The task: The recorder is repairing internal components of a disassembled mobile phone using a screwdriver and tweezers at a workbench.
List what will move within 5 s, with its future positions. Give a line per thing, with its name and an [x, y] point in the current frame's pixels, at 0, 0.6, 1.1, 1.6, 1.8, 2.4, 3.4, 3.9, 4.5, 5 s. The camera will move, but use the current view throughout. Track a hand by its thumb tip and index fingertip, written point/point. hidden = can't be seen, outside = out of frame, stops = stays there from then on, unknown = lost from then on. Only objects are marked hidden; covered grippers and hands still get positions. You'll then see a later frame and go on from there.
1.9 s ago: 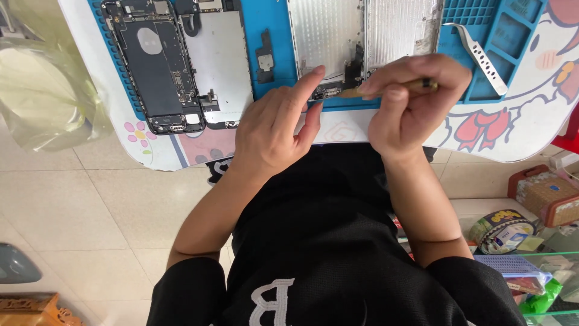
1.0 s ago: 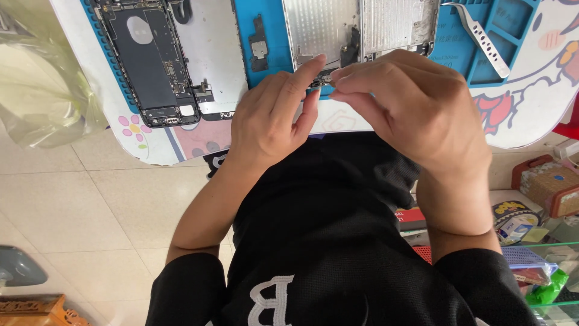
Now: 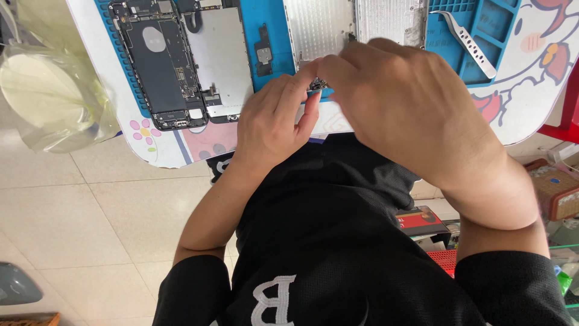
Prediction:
gold precision screwdriver: hidden hidden hidden [380, 79] [395, 83] [383, 89] [393, 70] [384, 74] stops
left hand: [314, 92]/[314, 60] [313, 95]/[314, 57] [312, 97]/[312, 60] [314, 94]/[311, 59] [325, 99]/[315, 65] [321, 101]/[314, 91] [292, 90]/[285, 95] outside outside [271, 45]/[275, 24]
right hand: [331, 102]/[335, 71] [329, 106]/[345, 92] [337, 114]/[340, 88] [358, 86]/[360, 75] [382, 87]/[386, 68] [372, 94]/[372, 78] [393, 66]/[397, 60] [382, 69]/[385, 61] [376, 72]/[380, 64] [378, 70]/[386, 63]

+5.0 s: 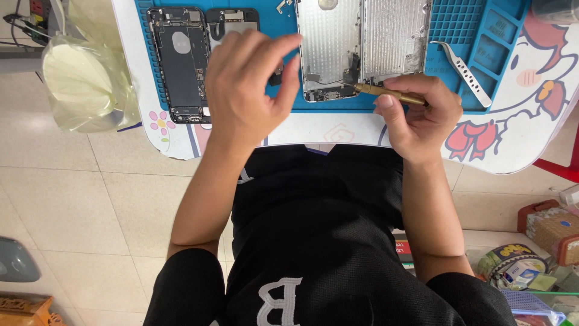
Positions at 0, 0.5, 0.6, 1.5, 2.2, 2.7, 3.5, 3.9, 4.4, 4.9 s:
gold precision screwdriver: [387, 94] [390, 100] [389, 101] [382, 101] [393, 105] [393, 98] [389, 98] [383, 108] [377, 104] [359, 100]
left hand: [291, 61]/[296, 44] [285, 67]/[286, 46] [280, 65]/[285, 39] [292, 58]/[288, 26] [320, 111]/[324, 86] [330, 114]/[332, 90] [329, 113]/[331, 90] stops
right hand: [385, 91]/[393, 85] [377, 98]/[387, 92] [376, 99]/[386, 93] [370, 100]/[380, 94] [383, 103]/[391, 96] [383, 97]/[381, 92] [379, 95]/[377, 92] [360, 103]/[367, 99] [357, 103]/[379, 101] [355, 104]/[352, 87]

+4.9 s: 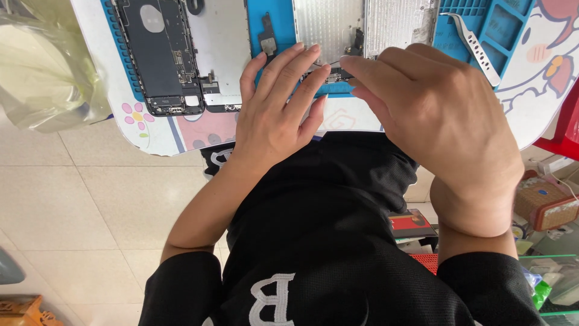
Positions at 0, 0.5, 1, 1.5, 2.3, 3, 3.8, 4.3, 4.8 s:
gold precision screwdriver: [364, 83] [365, 82] hidden hidden hidden [394, 97] [385, 106] [367, 84] [363, 89]
left hand: [321, 98]/[323, 69] [322, 98]/[324, 68] [322, 99]/[323, 71] [322, 99]/[323, 71] [323, 98]/[324, 70] [332, 120]/[323, 93] [323, 114]/[320, 110] [278, 97]/[270, 103] unknown
right hand: [359, 88]/[356, 67] [359, 90]/[356, 58] [355, 90]/[363, 75] [355, 95]/[342, 75] [350, 84]/[345, 67] [384, 99]/[389, 77] [373, 110]/[377, 96] [363, 84]/[376, 80] [355, 85]/[361, 83]

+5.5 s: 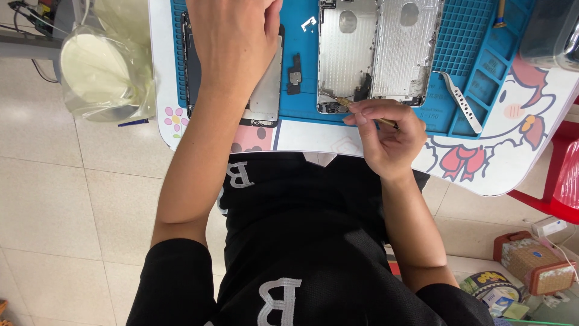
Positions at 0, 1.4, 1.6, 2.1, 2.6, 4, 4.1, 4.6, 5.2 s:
gold precision screwdriver: [366, 113] [383, 112] [383, 112] [384, 112] [383, 112] hidden hidden hidden hidden
left hand: [273, 3]/[272, 1] [332, 122]/[341, 93] [332, 121]/[341, 93] [332, 121]/[337, 96] [331, 122]/[339, 95] [335, 128]/[332, 90] [335, 127]/[331, 91] [334, 133]/[330, 99] [333, 131]/[333, 95]
right hand: [362, 110]/[369, 108] [383, 112]/[407, 95] [384, 111]/[407, 94] [384, 111]/[408, 94] [385, 111]/[405, 95] [349, 115]/[364, 103] [349, 118]/[353, 99] [339, 126]/[352, 105] [353, 115]/[358, 109]

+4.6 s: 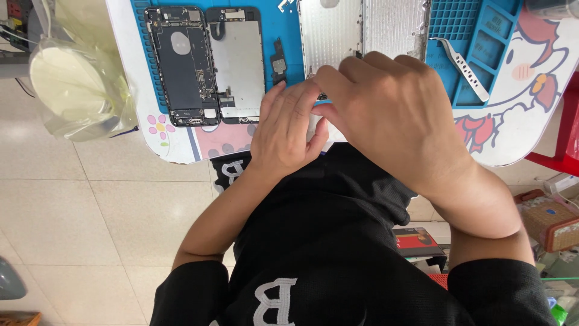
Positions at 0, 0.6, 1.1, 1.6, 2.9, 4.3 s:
gold precision screwdriver: hidden hidden [382, 88] [374, 89] [376, 88] [367, 100]
left hand: [323, 118]/[313, 82] [322, 116]/[316, 78] [321, 114]/[318, 75] [320, 112]/[321, 75] [322, 107]/[323, 73] [323, 109]/[308, 73]
right hand: [326, 111]/[337, 87] [339, 98]/[344, 91] [355, 83]/[375, 76] [357, 81]/[377, 78] [360, 81]/[382, 75] [346, 100]/[357, 92]

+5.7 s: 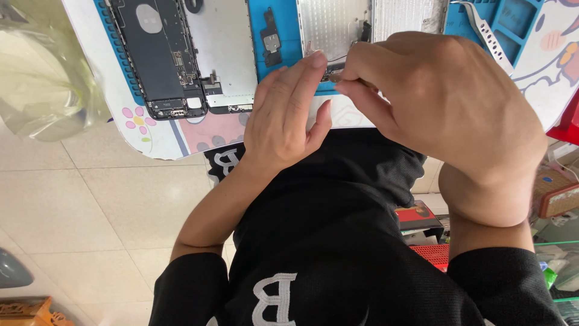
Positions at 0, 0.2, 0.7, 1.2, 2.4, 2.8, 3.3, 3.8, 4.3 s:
left hand: [328, 98]/[314, 56] [326, 97]/[317, 55] [331, 101]/[310, 59] [326, 103]/[298, 59] [324, 99]/[303, 59] [323, 101]/[302, 59] [321, 101]/[301, 61] [322, 100]/[301, 60] [322, 99]/[304, 54]
right hand: [340, 90]/[367, 78] [341, 80]/[370, 68] [332, 66]/[365, 59] [351, 69]/[345, 54] [362, 89]/[338, 69] [357, 80]/[339, 69] [359, 83]/[342, 64] [350, 82]/[337, 64] [351, 81]/[346, 68]

